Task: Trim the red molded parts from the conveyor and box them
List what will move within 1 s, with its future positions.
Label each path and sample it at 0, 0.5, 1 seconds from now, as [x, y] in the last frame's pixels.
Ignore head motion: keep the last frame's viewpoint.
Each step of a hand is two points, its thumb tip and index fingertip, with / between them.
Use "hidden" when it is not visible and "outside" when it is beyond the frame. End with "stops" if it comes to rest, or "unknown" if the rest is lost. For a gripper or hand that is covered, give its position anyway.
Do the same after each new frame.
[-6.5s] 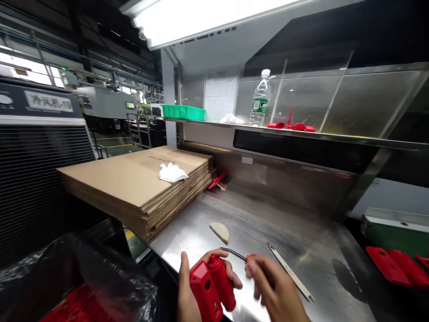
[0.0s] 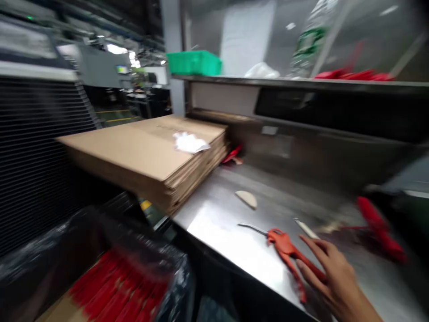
red molded plastic part: [371, 215] [378, 210] [403, 227]
red molded plastic part: [391, 248] [419, 264] outside
right hand: [308, 265]/[305, 243] [383, 228]/[398, 213] outside/[404, 261]

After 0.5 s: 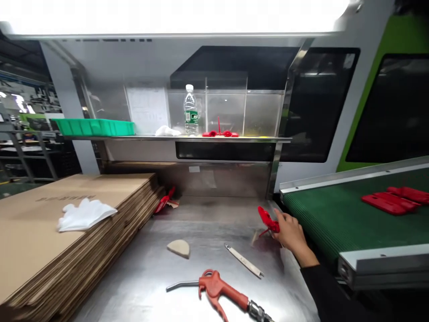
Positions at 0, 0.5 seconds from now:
red molded plastic part: [266, 217] [243, 244]
red molded plastic part: [269, 261] [275, 273]
right hand: [274, 229]/[276, 214] [275, 283]/[257, 266]

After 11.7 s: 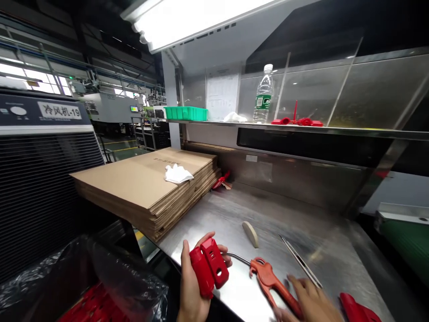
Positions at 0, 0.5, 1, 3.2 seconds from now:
red molded plastic part: [208, 267] [183, 262] [177, 259] [189, 261]
orange air blow gun: [269, 279] [269, 281] hidden [244, 254]
left hand: [192, 242]/[211, 234] [167, 246]/[182, 233] [161, 246]/[173, 233] [167, 248]/[188, 233]
right hand: [277, 292]/[281, 270] [265, 285]/[265, 279] unknown

